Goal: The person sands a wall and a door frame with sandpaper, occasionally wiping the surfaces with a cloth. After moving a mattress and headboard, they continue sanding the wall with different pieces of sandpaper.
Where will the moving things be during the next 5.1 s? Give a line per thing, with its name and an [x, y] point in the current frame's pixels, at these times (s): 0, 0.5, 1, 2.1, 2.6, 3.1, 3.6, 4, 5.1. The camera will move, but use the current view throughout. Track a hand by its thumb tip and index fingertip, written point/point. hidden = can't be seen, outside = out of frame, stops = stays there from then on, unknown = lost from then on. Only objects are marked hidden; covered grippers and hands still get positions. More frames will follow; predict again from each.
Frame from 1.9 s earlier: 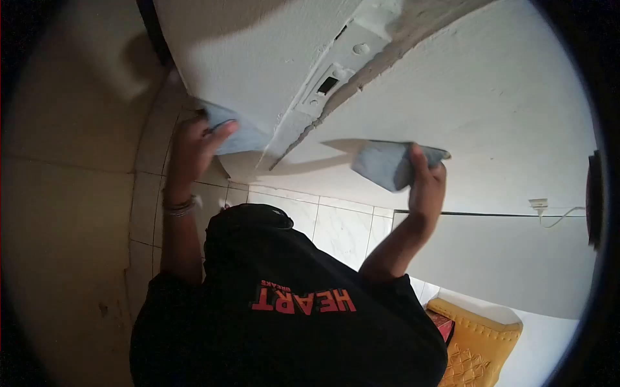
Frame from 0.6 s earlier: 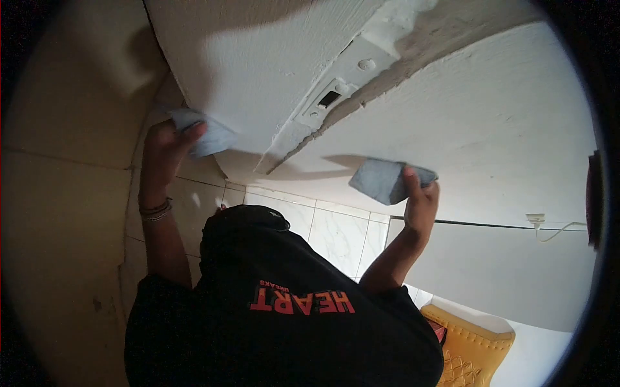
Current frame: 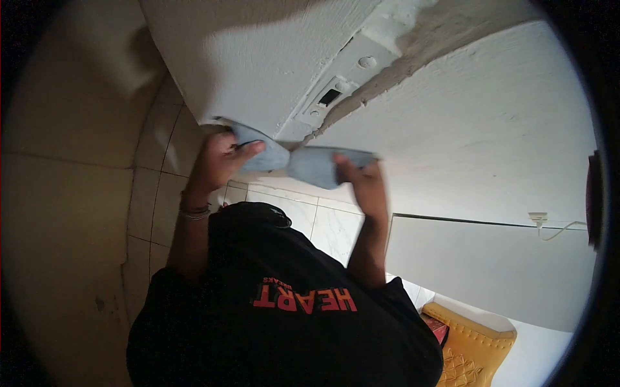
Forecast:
gray sandpaper sheet with tan backing: [255, 148] [259, 141] [249, 145] [198, 127] [216, 113] [223, 113] [242, 130] [244, 139] [210, 149]
gray sandpaper sheet with tan backing: [329, 166] [321, 167] [332, 175] [415, 178] [411, 176] [380, 161] [347, 164] [367, 167] [348, 181]
left hand: [256, 149]/[241, 156] [260, 147]/[252, 147] [245, 154]/[239, 154] [197, 120]/[200, 125] [219, 110]/[218, 120] [228, 103]/[219, 118] [250, 134]/[234, 143] [250, 133]/[239, 137] [221, 147]/[211, 155]
right hand: [340, 157]/[344, 177] [332, 159]/[338, 176] [341, 168]/[343, 174] [431, 170]/[423, 174] [421, 167]/[412, 172] [399, 151]/[392, 166] [354, 161]/[357, 179] [368, 164]/[362, 174] [347, 179]/[347, 177]

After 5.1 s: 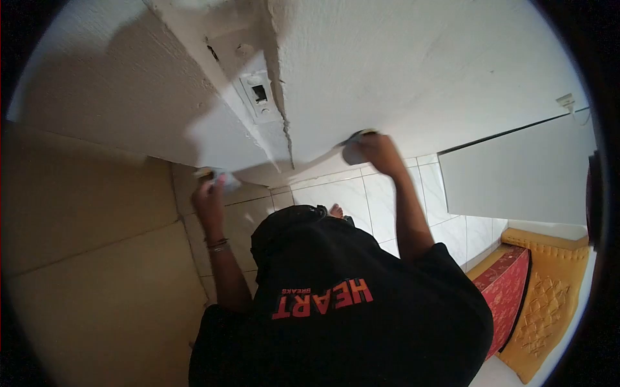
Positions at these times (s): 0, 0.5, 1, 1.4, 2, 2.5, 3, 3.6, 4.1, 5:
gray sandpaper sheet with tan backing: [219, 180] [274, 157] [269, 183] [135, 206] [143, 134] [60, 164] [152, 141] [184, 135] [210, 138] [217, 149]
gray sandpaper sheet with tan backing: [357, 147] [308, 197] [313, 208] [378, 177] [362, 127] [408, 111] [454, 108] [373, 103] [331, 128] [331, 135]
left hand: [226, 174]/[223, 183] [277, 179]/[291, 175] [285, 207]/[278, 191] [144, 237]/[150, 232] [212, 121]/[139, 125] [90, 120]/[83, 130] [201, 139]/[160, 134] [236, 138]/[178, 132] [242, 137]/[192, 132] [251, 154]/[215, 141]
right hand: [354, 146]/[356, 144] [323, 208]/[318, 203] [319, 211]/[305, 205] [381, 171]/[372, 176] [348, 132]/[366, 114] [379, 107]/[406, 92] [429, 95]/[419, 90] [354, 94]/[378, 84] [314, 129]/[328, 101] [316, 142]/[323, 117]

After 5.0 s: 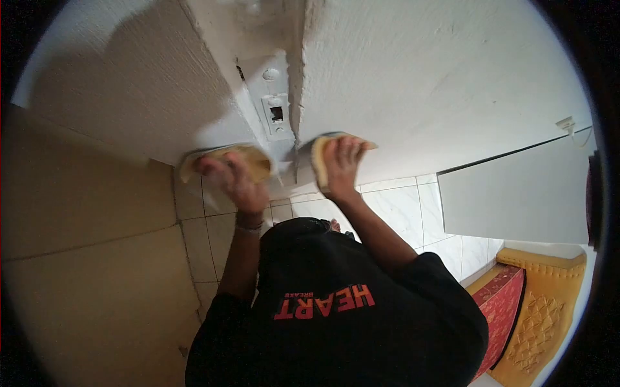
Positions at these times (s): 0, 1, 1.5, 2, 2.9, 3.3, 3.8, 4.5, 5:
gray sandpaper sheet with tan backing: [225, 163] [165, 165] [150, 163] [138, 152] [125, 143] [125, 139] [188, 133] [108, 151] [121, 149]
gray sandpaper sheet with tan backing: [335, 156] [418, 135] [458, 123] [459, 120] [431, 111] [462, 109] [382, 111] [447, 118] [450, 99]
left hand: [257, 169]/[225, 155] [195, 165]/[156, 158] [192, 160]/[166, 152] [171, 152]/[147, 152] [186, 132]/[118, 149] [174, 146]/[124, 148] [237, 139]/[186, 128] [156, 152]/[128, 137] [197, 138]/[143, 139]
right hand: [320, 161]/[329, 138] [388, 132]/[424, 120] [416, 115]/[438, 107] [425, 116]/[452, 115] [391, 107]/[424, 103] [396, 110]/[426, 99] [343, 111]/[379, 86] [398, 119]/[441, 101] [384, 106]/[422, 84]

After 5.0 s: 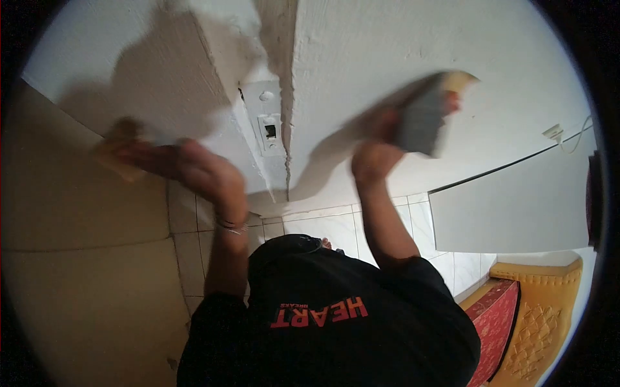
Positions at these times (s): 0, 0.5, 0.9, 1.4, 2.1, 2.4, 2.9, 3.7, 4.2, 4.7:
gray sandpaper sheet with tan backing: [131, 148] [190, 154] [159, 158] [196, 163] [172, 180] [226, 175] [201, 182] [215, 177] [177, 173] [160, 167]
gray sandpaper sheet with tan backing: [429, 113] [383, 125] [400, 139] [342, 151] [402, 153] [331, 173] [359, 167] [328, 172] [357, 159] [386, 145]
left hand: [201, 144]/[151, 142] [228, 159]/[189, 153] [219, 163]/[181, 155] [242, 171]/[208, 156] [207, 190]/[179, 175] [237, 180]/[213, 168] [230, 186]/[202, 170] [246, 180]/[208, 167] [215, 173]/[185, 164] [206, 173]/[173, 159]
right hand: [368, 122]/[404, 101] [347, 140]/[368, 119] [361, 140]/[386, 126] [324, 158]/[344, 138] [366, 161]/[378, 144] [327, 177]/[335, 155] [349, 170]/[363, 152] [319, 177]/[331, 156] [337, 165]/[359, 144] [356, 150]/[383, 129]

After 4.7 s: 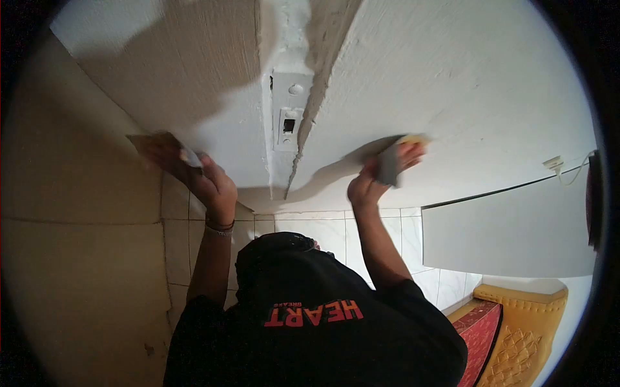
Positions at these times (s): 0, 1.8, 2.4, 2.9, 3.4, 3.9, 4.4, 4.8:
gray sandpaper sheet with tan backing: [167, 150] [174, 139] [229, 142] [250, 175] [251, 177] [237, 173] [227, 153] [170, 105]
gray sandpaper sheet with tan backing: [397, 158] [411, 142] [342, 152] [322, 180] [319, 180] [335, 176] [342, 156] [394, 123]
left hand: [213, 162]/[181, 143] [215, 145]/[189, 134] [274, 154]/[237, 129] [271, 183]/[255, 165] [269, 190]/[258, 167] [264, 187]/[244, 166] [261, 168]/[236, 143] [232, 131]/[183, 94]
right hand: [367, 159]/[397, 142] [369, 139]/[413, 125] [326, 165]/[340, 136] [310, 193]/[311, 170] [304, 195]/[309, 172] [310, 188]/[324, 166] [315, 165]/[337, 138] [342, 136]/[390, 98]

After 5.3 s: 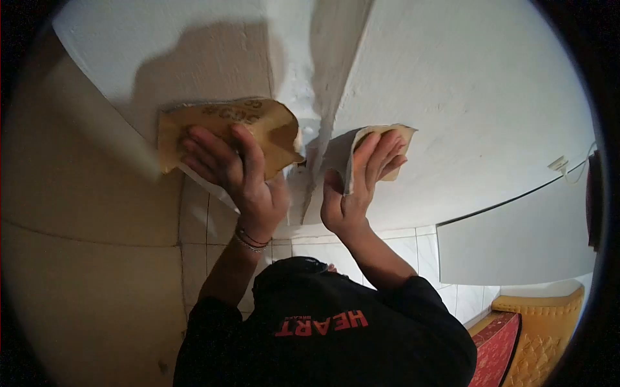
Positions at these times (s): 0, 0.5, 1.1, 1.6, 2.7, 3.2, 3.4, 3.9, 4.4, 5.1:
gray sandpaper sheet with tan backing: [229, 137] [188, 69] hidden hidden hidden hidden hidden hidden hidden hidden
gray sandpaper sheet with tan backing: [379, 155] [404, 123] hidden hidden hidden hidden hidden hidden hidden hidden
left hand: [278, 161]/[240, 119] [233, 126]/[212, 60] unknown
right hand: [325, 174]/[364, 138] [342, 138]/[400, 93] unknown

